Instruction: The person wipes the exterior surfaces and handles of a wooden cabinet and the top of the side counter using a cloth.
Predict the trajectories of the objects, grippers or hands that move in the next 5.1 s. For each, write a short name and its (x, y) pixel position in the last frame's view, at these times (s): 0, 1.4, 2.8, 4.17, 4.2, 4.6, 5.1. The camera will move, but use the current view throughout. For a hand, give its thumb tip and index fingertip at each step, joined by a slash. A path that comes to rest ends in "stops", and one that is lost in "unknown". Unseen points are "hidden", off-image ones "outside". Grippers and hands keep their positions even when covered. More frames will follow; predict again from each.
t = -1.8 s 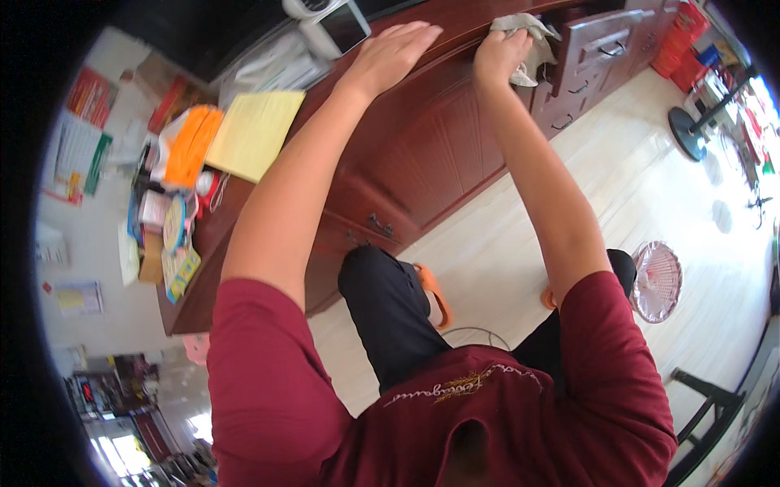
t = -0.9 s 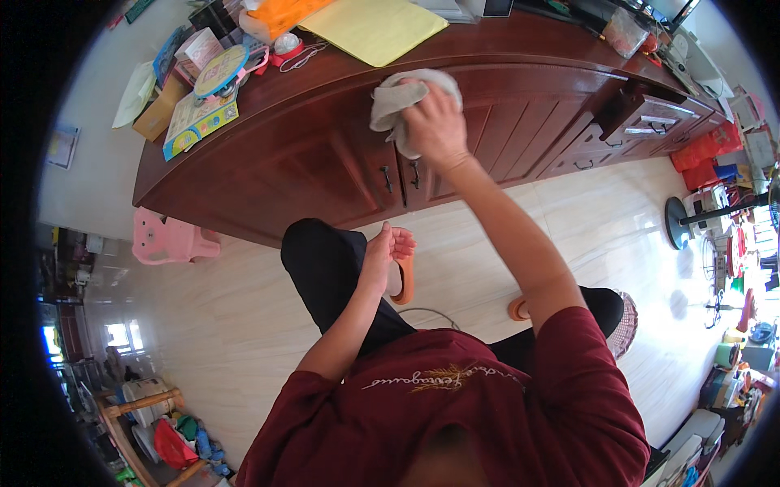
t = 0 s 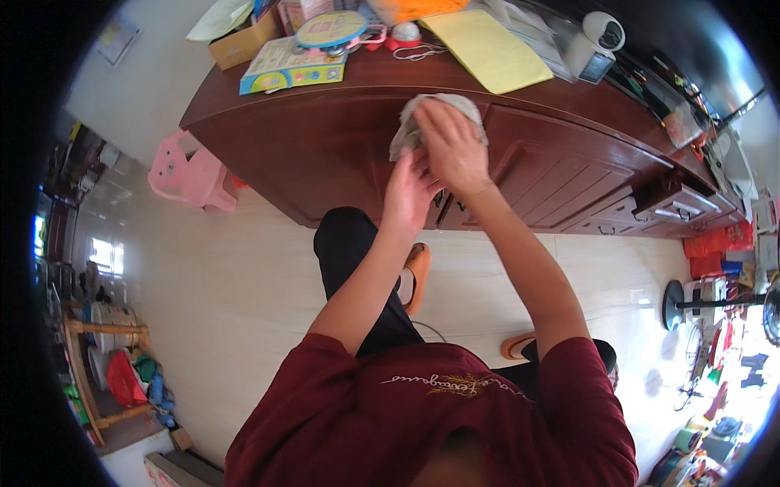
light gray cloth: (434, 119) (364, 117) (244, 141) (511, 273) (518, 278) (575, 301) (564, 316)
left hand: (404, 149)/(430, 148) (372, 155)/(391, 139) (267, 165)/(277, 156) (518, 252)/(522, 254) (525, 257)/(529, 259) (579, 276)/(585, 291) (569, 296)/(575, 307)
right hand: (431, 141)/(421, 113) (378, 142)/(332, 125) (265, 150)/(227, 144) (562, 301)/(557, 293) (572, 307)/(568, 299) (567, 310)/(585, 303) (554, 317)/(573, 317)

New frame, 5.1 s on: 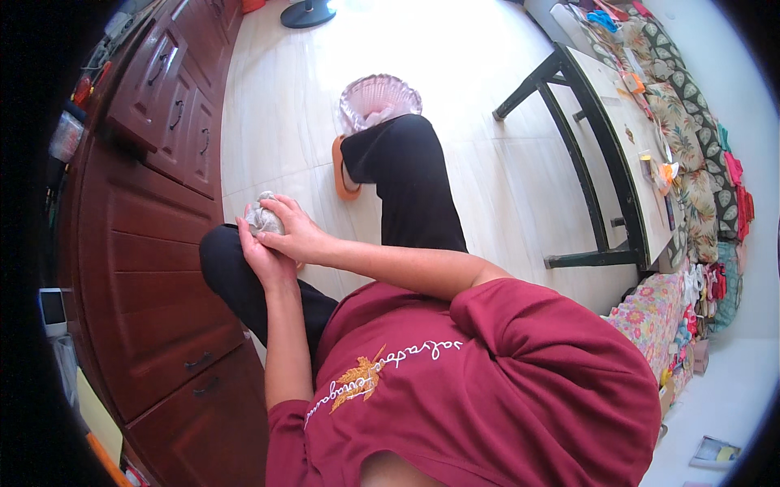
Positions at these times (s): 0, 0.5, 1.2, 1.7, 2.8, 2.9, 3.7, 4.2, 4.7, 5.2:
light gray cloth: (263, 217) (283, 197) (250, 154) (287, 163) (262, 165) (247, 173) (221, 149) (216, 145) (249, 125) (233, 118)
red stool with metal frame: (359, 295) (359, 295) (359, 295) (359, 295) (373, 309) (373, 312) (347, 259) (330, 226) (332, 216) (380, 182)
left hand: (238, 220)/(255, 201) (256, 201)/(283, 185) (242, 149)/(250, 146) (279, 152)/(287, 155) (248, 168)/(254, 164) (234, 176)/(240, 174) (211, 149)/(217, 149) (206, 146)/(210, 143) (237, 117)/(241, 115) (219, 117)/(225, 116)
right hand: (261, 238)/(266, 200) (274, 212)/(286, 185) (348, 130)/(312, 132) (359, 135)/(316, 124) (364, 337)/(370, 344) (363, 340)/(370, 347) (372, 250)/(371, 251) (361, 212)/(371, 219) (336, 212)/(356, 232) (384, 173)/(410, 173)

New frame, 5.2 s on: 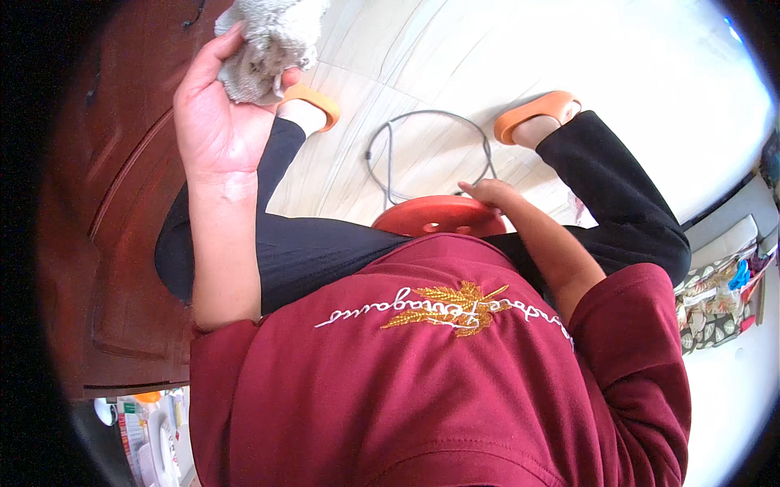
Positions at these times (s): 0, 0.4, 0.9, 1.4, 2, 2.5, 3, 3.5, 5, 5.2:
light gray cloth: (271, 44) (297, 126) (316, 201) outside hidden hidden (105, 179) (99, 107) hidden hidden
red stool with metal frame: (439, 212) (441, 127) stops
left hand: (223, 38)/(253, 13) (301, 121)/(290, 77) (284, 294)/(274, 260) unknown
right hand: (459, 185)/(478, 199) (413, 92)/(408, 69) (329, 119)/(307, 123) unknown

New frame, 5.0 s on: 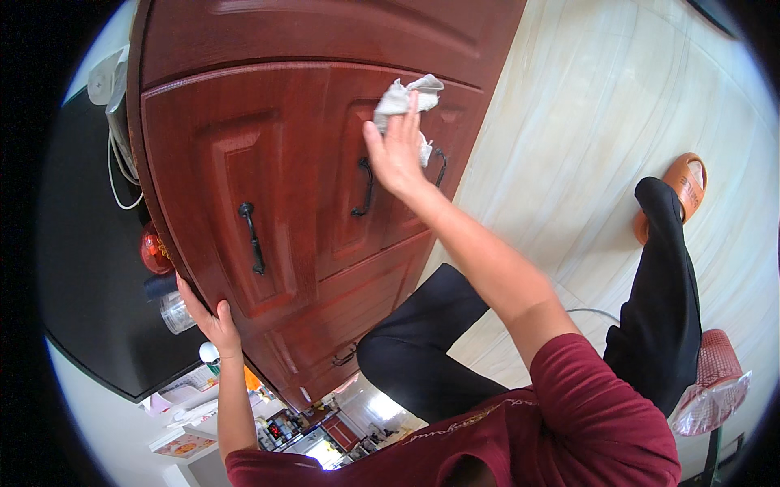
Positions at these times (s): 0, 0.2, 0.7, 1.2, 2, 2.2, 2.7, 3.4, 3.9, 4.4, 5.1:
light gray cloth: (405, 105) (359, 91) (373, 104) (380, 126) (382, 133) (393, 99) (383, 194) (373, 163) (367, 195) (367, 164) (388, 166)
right hand: (370, 128)/(390, 112) (329, 142)/(334, 118) (347, 147)/(351, 108) (358, 160)/(356, 128) (364, 153)/(372, 112) (368, 124)/(378, 84) (386, 210)/(375, 192) (353, 216)/(350, 213) (349, 238)/(345, 235) (361, 184)/(352, 176) (381, 184)/(384, 167)

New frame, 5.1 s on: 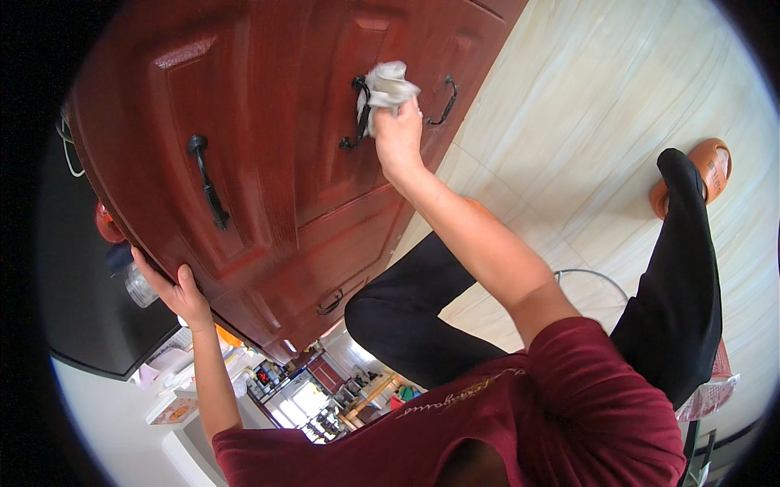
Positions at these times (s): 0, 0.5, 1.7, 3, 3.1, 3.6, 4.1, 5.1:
light gray cloth: (386, 90) (387, 52) (345, 152) (367, 89) (357, 109) (396, 142) (358, 178) (361, 174)
right hand: (376, 111)/(380, 91) (384, 51)/(393, 40) (347, 140)/(363, 132) (358, 77)/(382, 69) (348, 102)/(374, 91) (390, 140)/(406, 122) (355, 191)/(358, 170) (358, 185)/(365, 169)

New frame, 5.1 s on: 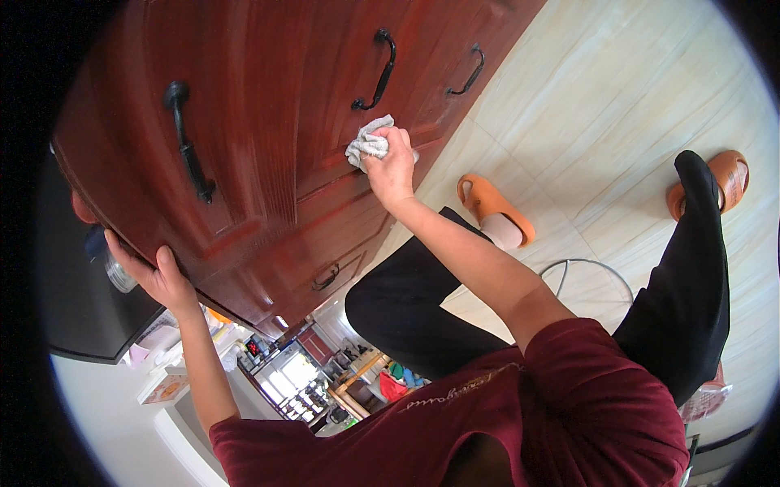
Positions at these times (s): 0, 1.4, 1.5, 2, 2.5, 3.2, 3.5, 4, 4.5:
light gray cloth: (370, 142) (362, 143) (353, 158) (343, 68) (340, 128) outside (454, 48) (441, 80) (482, 2)
right hand: (366, 155)/(375, 138) (336, 155)/(352, 137) (340, 178)/(345, 156) (329, 109)/(332, 56) (327, 170)/(319, 163) outside (437, 59)/(458, 33) (429, 109)/(426, 83) (464, 23)/(478, 11)

